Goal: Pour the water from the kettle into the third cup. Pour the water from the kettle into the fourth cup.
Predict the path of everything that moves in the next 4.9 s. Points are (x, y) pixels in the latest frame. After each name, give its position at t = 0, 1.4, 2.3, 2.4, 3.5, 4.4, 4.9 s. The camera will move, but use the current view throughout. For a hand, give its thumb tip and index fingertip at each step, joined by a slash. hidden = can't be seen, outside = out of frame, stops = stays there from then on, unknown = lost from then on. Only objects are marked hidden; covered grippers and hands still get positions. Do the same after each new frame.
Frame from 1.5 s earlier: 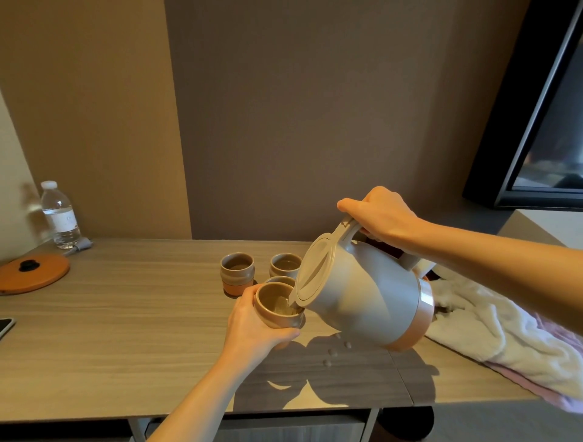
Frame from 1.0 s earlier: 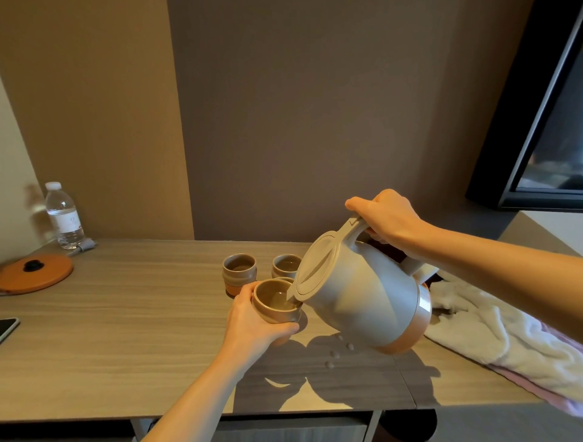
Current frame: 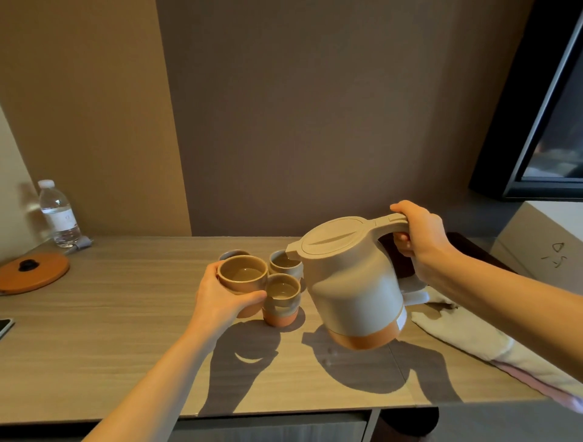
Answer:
beige kettle with orange base: (352, 284) (337, 289) (336, 281) (337, 281) (348, 277) (362, 307) (363, 312)
ceramic cup with orange base: (243, 281) (232, 297) (228, 300) stops
ceramic cup with orange base: (234, 257) (234, 257) (240, 263) (241, 263) (250, 236) (265, 287) (269, 300)
left hand: (267, 295)/(232, 260) (258, 307)/(217, 284) (250, 272)/(224, 256) (250, 274)/(225, 255) (268, 235)/(235, 216) (288, 317)/(271, 262) (297, 331)/(278, 271)
right hand: (391, 206)/(389, 224) (371, 220)/(366, 234) (367, 217)/(364, 232) (366, 217)/(363, 232) (387, 207)/(384, 225) (390, 215)/(387, 239) (371, 221)/(375, 250)

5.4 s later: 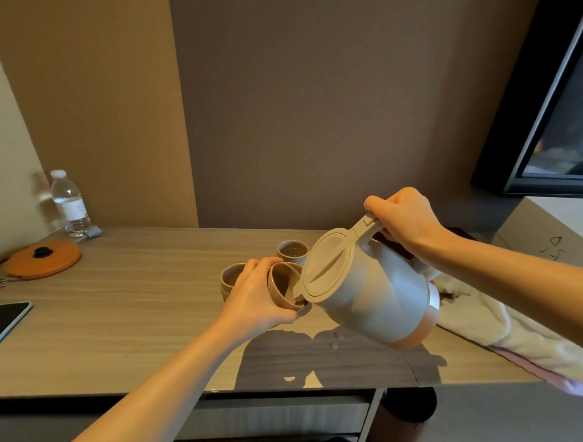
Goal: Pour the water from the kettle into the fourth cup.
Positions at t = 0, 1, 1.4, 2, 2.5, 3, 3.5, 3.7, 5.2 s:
beige kettle with orange base: (372, 289) (377, 289) (375, 287) (371, 283) (371, 284) (372, 285) (372, 281) (372, 279) (375, 274)
ceramic cup with orange base: (283, 287) (291, 300) (291, 302) (288, 301) (289, 304) (291, 307) (294, 311) stops
left hand: (311, 315)/(288, 263) (314, 325)/(293, 275) (317, 324)/(293, 277) (315, 322)/(285, 276) (316, 324)/(288, 279) (319, 325)/(290, 282) (322, 325)/(291, 285) stops
right hand: (366, 202)/(377, 229) (358, 199)/(373, 228) (355, 201)/(373, 225) (349, 196)/(367, 225) (346, 200)/(370, 225) (343, 202)/(368, 226) (336, 203)/(360, 223) (334, 200)/(361, 219) (339, 197)/(368, 213)

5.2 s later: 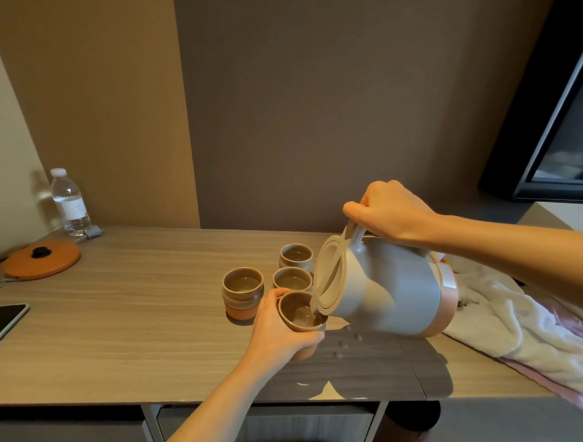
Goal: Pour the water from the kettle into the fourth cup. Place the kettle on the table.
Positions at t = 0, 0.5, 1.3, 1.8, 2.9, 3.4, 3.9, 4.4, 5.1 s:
beige kettle with orange base: (384, 285) (385, 284) (374, 265) (364, 269) (364, 272) (376, 275) (367, 266) (363, 272) (359, 270)
ceramic cup with orange base: (302, 320) (298, 296) (264, 231) (249, 248) (245, 257) stops
left hand: (329, 333)/(296, 291) (326, 310)/(289, 268) (282, 230)/(251, 206) (263, 249)/(237, 233) (285, 227)/(271, 212) (350, 232)/(331, 236) (353, 233)/(346, 237) (359, 247)/(344, 242) (358, 245)/(336, 243)
right hand: (347, 202)/(378, 220) (388, 194)/(402, 215) (424, 202)/(418, 218) (403, 212)/(398, 227) (410, 218)/(403, 232) (428, 225)/(422, 236) (415, 229)/(410, 238) (407, 240)/(405, 250) (401, 236)/(393, 249)

